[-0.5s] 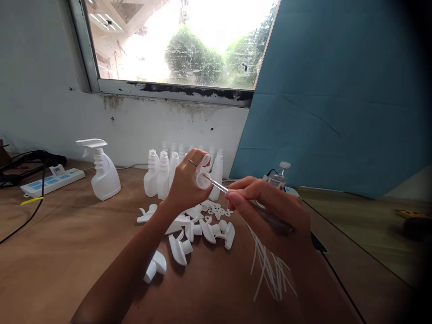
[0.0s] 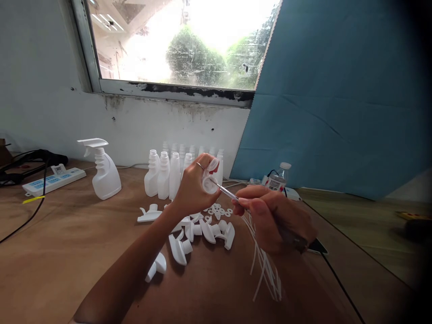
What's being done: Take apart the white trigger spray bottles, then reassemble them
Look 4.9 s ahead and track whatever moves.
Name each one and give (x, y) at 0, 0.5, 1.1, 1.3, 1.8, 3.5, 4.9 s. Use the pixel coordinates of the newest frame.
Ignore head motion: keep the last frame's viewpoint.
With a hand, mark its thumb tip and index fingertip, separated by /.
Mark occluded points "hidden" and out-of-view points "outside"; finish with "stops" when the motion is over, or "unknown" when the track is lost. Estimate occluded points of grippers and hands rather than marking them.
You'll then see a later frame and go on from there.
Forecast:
white trigger sprayer head: (211, 178) (215, 189) (221, 197) (220, 195) (178, 216) (152, 243) (152, 243)
clear-handled screwdriver: (255, 212) (273, 212) (263, 194) (254, 191) (252, 215) (291, 283) hidden
white plastic bottle: (106, 178) (106, 178) (106, 178) (106, 178) (106, 178) (109, 173) (158, 222)
white trigger sprayer head: (95, 145) (95, 145) (95, 145) (95, 145) (95, 145) (112, 139) (214, 255)
left hand: (217, 186)/(212, 177) (222, 202)/(223, 190) (232, 212)/(235, 204) (233, 211)/(237, 201) (192, 224)/(190, 202) (113, 184)/(104, 180) (156, 203)/(158, 201)
right hand: (250, 201)/(244, 213) (268, 197)/(262, 215) (264, 176)/(269, 197) (252, 174)/(254, 192) (248, 205)/(249, 212) (355, 211)/(309, 265) (220, 233)/(213, 220)

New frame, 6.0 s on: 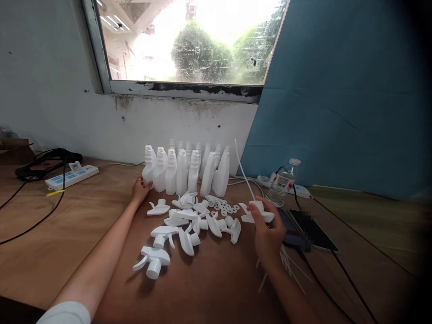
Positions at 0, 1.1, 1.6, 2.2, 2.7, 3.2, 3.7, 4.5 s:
clear-handled screwdriver: hidden hidden hidden hidden hidden hidden (255, 232) (239, 272)
white trigger sprayer head: (257, 212) (222, 227) (209, 235) (207, 250) (217, 288) (221, 262) (211, 245) (209, 243)
thin white dip tube: (242, 170) (218, 172) (263, 191) (273, 218) (317, 174) hidden hidden hidden
left hand: (152, 183)/(147, 176) (217, 246)/(214, 239) (224, 260)/(205, 226) (220, 252)/(219, 254) (231, 279)/(222, 290) (230, 278)/(229, 263) (222, 254)/(223, 241) (220, 251)/(218, 242)
right hand: (252, 205)/(257, 199) (224, 223)/(228, 221) (214, 237)/(220, 241) (215, 238)/(217, 244) (276, 203)/(275, 213) (264, 212)/(277, 231) (280, 200)/(257, 223) (226, 254)/(217, 254)

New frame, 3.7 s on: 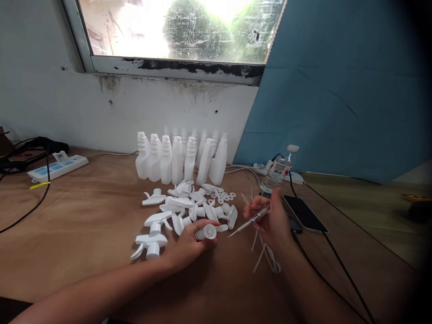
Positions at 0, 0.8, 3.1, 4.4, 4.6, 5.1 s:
clear-handled screwdriver: (253, 219) (236, 257) (250, 263) (256, 253) (255, 243) (245, 226)
left hand: (220, 241)/(220, 228) (217, 238)/(216, 229) (216, 242)/(215, 234) stops
right hand: (281, 185)/(255, 209) (223, 241)/(214, 241) (232, 245)/(232, 258) (238, 236)/(236, 248) (237, 232)/(237, 243) (233, 220)/(236, 228)

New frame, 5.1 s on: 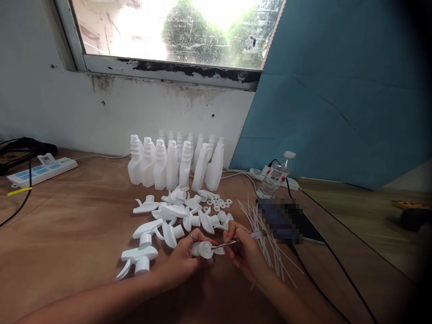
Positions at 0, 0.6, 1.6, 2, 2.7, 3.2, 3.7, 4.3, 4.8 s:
clear-handled screwdriver: hidden (238, 240) hidden (223, 238) (253, 223) (254, 225) (239, 236) (244, 226) (240, 224)
white trigger sprayer head: (205, 250) (204, 249) (208, 261) (214, 316) (216, 286) (205, 254) (204, 241) (203, 245) (203, 245)
small white ring gasket: hidden (205, 249) (195, 238) (195, 238) (246, 245) hidden hidden hidden hidden
white trigger sprayer head: (227, 221) (227, 221) (227, 221) (227, 221) (227, 221) (227, 221) (210, 221) stops
left hand: (215, 262)/(209, 249) (215, 258)/(207, 250) (217, 273)/(215, 261) outside (222, 318)/(232, 288) (202, 271)/(215, 267) (208, 275)/(217, 276) (211, 279)/(219, 284) (211, 290)/(220, 295)
right hand: (230, 233)/(232, 242) (223, 230)/(213, 231) (249, 209)/(246, 210) (212, 234)/(217, 242) (244, 218)/(250, 233) (236, 214)/(238, 223) (223, 227)/(223, 231) (249, 223)/(237, 218) (248, 220)/(237, 219)

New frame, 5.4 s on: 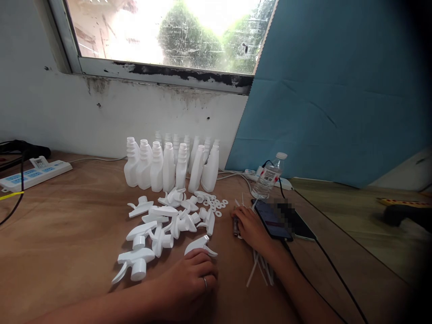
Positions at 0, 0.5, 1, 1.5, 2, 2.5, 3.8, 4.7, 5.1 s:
white trigger sprayer head: (199, 246) (199, 246) (203, 254) (202, 246) (203, 246) (201, 246) (202, 248) (203, 246) (207, 250)
small white ring gasket: hidden hidden hidden (240, 232) (207, 238) (203, 242) hidden hidden hidden
left hand: (207, 289)/(216, 294) (206, 285)/(220, 290) (191, 274)/(213, 254) (203, 257)/(208, 241) (206, 255)/(211, 242) (203, 255)/(204, 241) (203, 254)/(209, 253) (202, 255)/(203, 240) (204, 260)/(205, 240)
right hand: (243, 221)/(232, 219) (243, 221)/(233, 219) (239, 225)/(233, 225) (241, 233)/(236, 228) (215, 240)/(207, 236) (220, 253)/(206, 249) (213, 251)/(199, 251) (211, 256)/(197, 242) (226, 228)/(216, 224)

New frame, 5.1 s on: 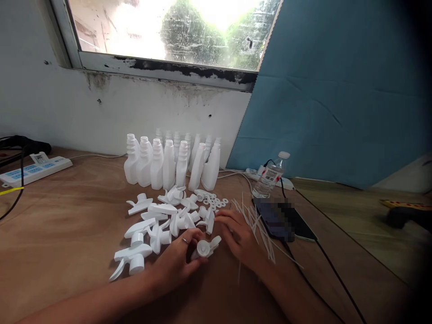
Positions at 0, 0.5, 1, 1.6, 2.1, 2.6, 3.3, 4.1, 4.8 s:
white trigger sprayer head: (205, 248) (205, 250) (207, 251) (209, 276) (208, 273) (203, 254) stops
thin white dip tube: hidden hidden (254, 241) (218, 249) (214, 242) (259, 206) (248, 216) (246, 228) (239, 213)
left hand: (203, 259)/(204, 239) (202, 260)/(209, 247) (203, 261)/(210, 249) (207, 300)/(217, 276) (204, 288)/(220, 269) (204, 264)/(208, 249) (207, 264)/(209, 254) (206, 261)/(207, 257) (207, 262)/(209, 251)
right hand: (226, 227)/(215, 223) (250, 219)/(252, 220) (257, 202)/(262, 191) (231, 214)/(233, 214) (229, 217)/(224, 207) (232, 221)/(230, 219) (212, 242)/(214, 241) (206, 244)/(205, 255) (203, 246)/(201, 248)

